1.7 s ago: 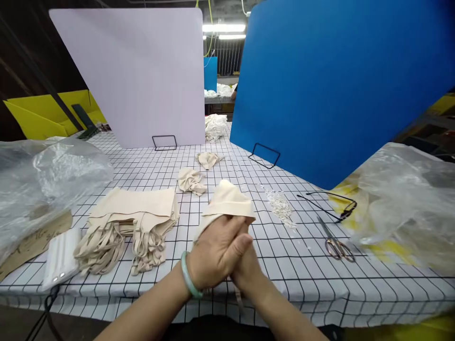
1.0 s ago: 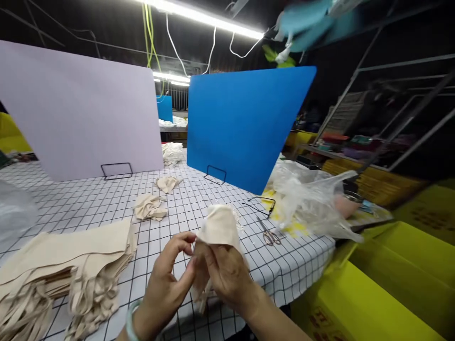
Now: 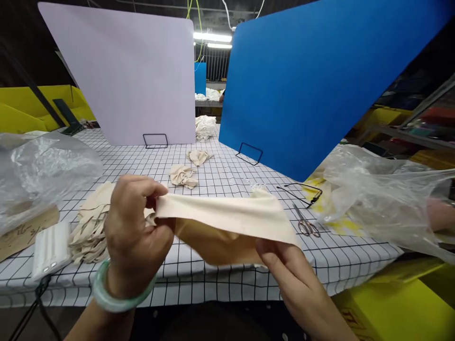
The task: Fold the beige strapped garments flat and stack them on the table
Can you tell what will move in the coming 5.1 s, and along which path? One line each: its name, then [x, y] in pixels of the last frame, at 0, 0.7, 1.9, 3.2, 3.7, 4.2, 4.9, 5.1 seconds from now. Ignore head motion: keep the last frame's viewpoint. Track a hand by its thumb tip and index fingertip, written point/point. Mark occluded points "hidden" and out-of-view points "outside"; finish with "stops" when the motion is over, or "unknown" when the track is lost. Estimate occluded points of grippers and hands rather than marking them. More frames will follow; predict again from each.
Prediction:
beige strapped garment: [226, 223] [219, 204] [217, 219] [222, 219] [219, 216] [218, 216] [217, 214] [213, 209]
left hand: [169, 198]/[176, 195] [185, 210]/[189, 198] [188, 214]/[191, 205] [203, 215]/[199, 202] [245, 240]/[255, 244] [251, 248]/[256, 250] [249, 244]/[255, 246] [245, 221]/[247, 223]

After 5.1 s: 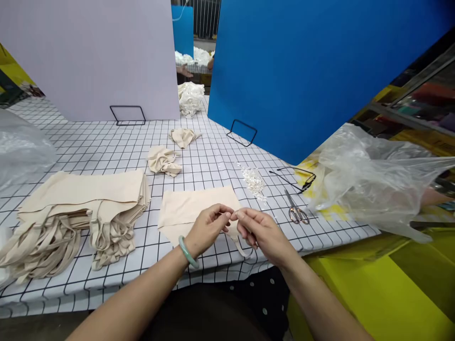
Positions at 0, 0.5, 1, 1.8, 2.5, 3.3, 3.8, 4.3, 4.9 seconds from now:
beige strapped garment: [196, 207] [199, 202] [197, 201] [198, 199] [203, 211] [204, 213] [193, 212] [186, 215] [179, 210]
left hand: [233, 220]/[236, 221] [214, 217]/[219, 218] [214, 214]/[219, 216] [214, 210]/[216, 215] [219, 202]/[227, 200] [182, 223]/[192, 223] [184, 250]/[186, 249] [182, 249]/[186, 252] [180, 249]/[185, 246]
right hand: [236, 211]/[232, 221] [227, 221]/[226, 228] [225, 209]/[222, 214] [221, 211]/[218, 215] [221, 217]/[220, 228] [197, 273]/[185, 266] [194, 234]/[191, 227] [177, 199]/[181, 193] [171, 178]/[180, 182]

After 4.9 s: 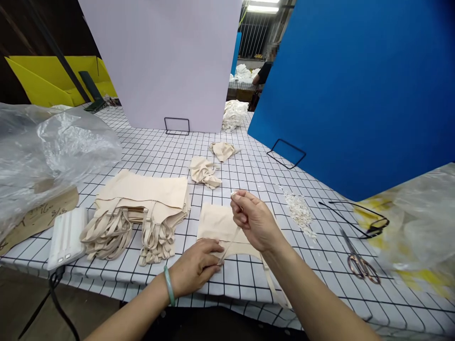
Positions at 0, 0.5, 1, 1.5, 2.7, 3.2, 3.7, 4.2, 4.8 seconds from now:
beige strapped garment: [227, 227] [239, 230] [241, 228] [241, 226] [241, 224] [242, 224] [241, 225] [240, 229] [242, 229]
left hand: [221, 267]/[226, 266] [222, 267]/[219, 274] [220, 236]/[225, 241] [221, 232]/[223, 238] [221, 232]/[221, 237] [221, 232]/[222, 237] [222, 232]/[222, 237] [218, 238]/[227, 240] [210, 213]/[204, 205]
right hand: [231, 196]/[234, 200] [221, 265]/[224, 278] [230, 244]/[232, 250] [231, 237]/[229, 238] [230, 234]/[230, 236] [228, 234]/[229, 236] [226, 236]/[226, 239] [234, 278]/[227, 278] [273, 219]/[278, 222]

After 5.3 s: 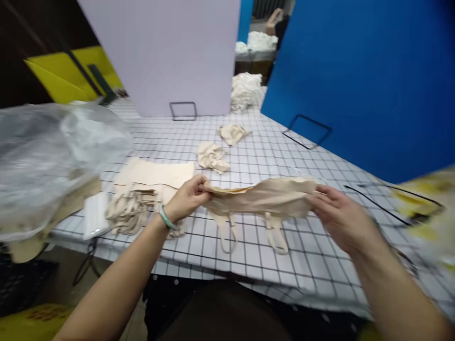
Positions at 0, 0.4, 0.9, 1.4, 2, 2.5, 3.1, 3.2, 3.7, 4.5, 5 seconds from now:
beige strapped garment: [257, 200] [140, 157] [149, 184] [157, 180] [153, 175] stops
beige strapped garment: [212, 157] [212, 157] [212, 157] [212, 157] [211, 159] [250, 203] [243, 193] [239, 202] [229, 194] [306, 219] [246, 191]
left hand: [214, 194]/[208, 190] [7, 113]/[22, 109] [130, 169]/[125, 170] [140, 169]/[143, 160] [194, 171]/[196, 155] [228, 178]/[222, 175] [258, 189]/[266, 209] [255, 183]/[267, 194] [240, 207]/[228, 168] [214, 213]/[241, 200] [205, 200]/[210, 187]
right hand: [304, 196]/[309, 189] [245, 126]/[250, 119] [180, 172]/[187, 176] [173, 171]/[177, 161] [220, 167]/[221, 168] [285, 164]/[279, 170] [299, 173]/[286, 159] [293, 181]/[283, 171] [251, 192]/[237, 165] outside/[427, 235] [278, 215]/[280, 194]

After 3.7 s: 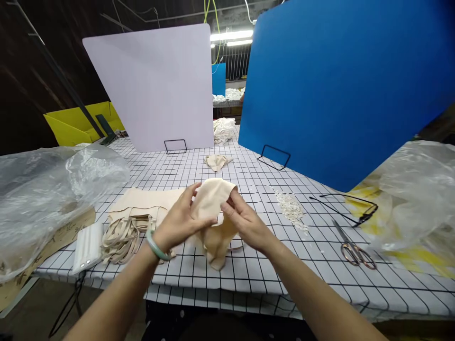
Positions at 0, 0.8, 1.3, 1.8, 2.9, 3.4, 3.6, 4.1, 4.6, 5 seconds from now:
beige strapped garment: [214, 210] [267, 220] [231, 209] [233, 219] [236, 214] [236, 227] [237, 234] [241, 242] [241, 225] [236, 225]
left hand: [219, 216]/[209, 188] [197, 218]/[215, 207] [195, 218]/[199, 208] [201, 213]/[205, 208] [198, 207]/[202, 197] [198, 232]/[199, 211] [199, 239]/[201, 219] [208, 223]/[206, 217] [242, 229]/[246, 225] [267, 252]/[274, 247]
right hand: [222, 201]/[213, 184] [325, 265]/[308, 211] [253, 223]/[255, 207] [261, 211]/[261, 214] [281, 213]/[285, 215] [285, 243]/[281, 237] [282, 251]/[277, 245] [270, 223]/[272, 226] [279, 259]/[288, 267] [295, 309]/[290, 297]

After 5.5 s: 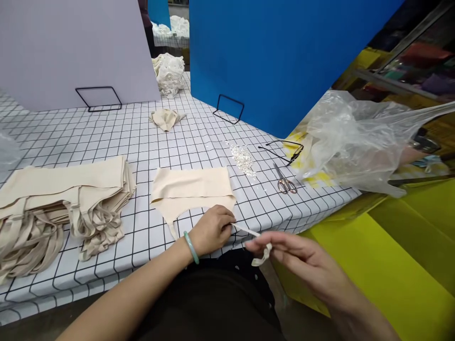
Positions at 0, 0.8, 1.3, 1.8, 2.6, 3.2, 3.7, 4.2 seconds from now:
beige strapped garment: [192, 189] [184, 188] [192, 184] [190, 180] [190, 180] [195, 189] [194, 193] [194, 194]
left hand: [232, 225]/[240, 225] [218, 199]/[225, 197] [200, 197]/[204, 201] [202, 191]/[203, 195] [199, 192]/[203, 194] [187, 184]/[189, 169] [165, 229]/[174, 220] [167, 231]/[180, 230]
right hand: [268, 246]/[253, 241] [223, 183]/[220, 196] [204, 203]/[205, 215] [207, 192]/[203, 196] [203, 194]/[200, 203] [235, 210]/[236, 203] [185, 242]/[188, 238] [182, 231]/[183, 234]

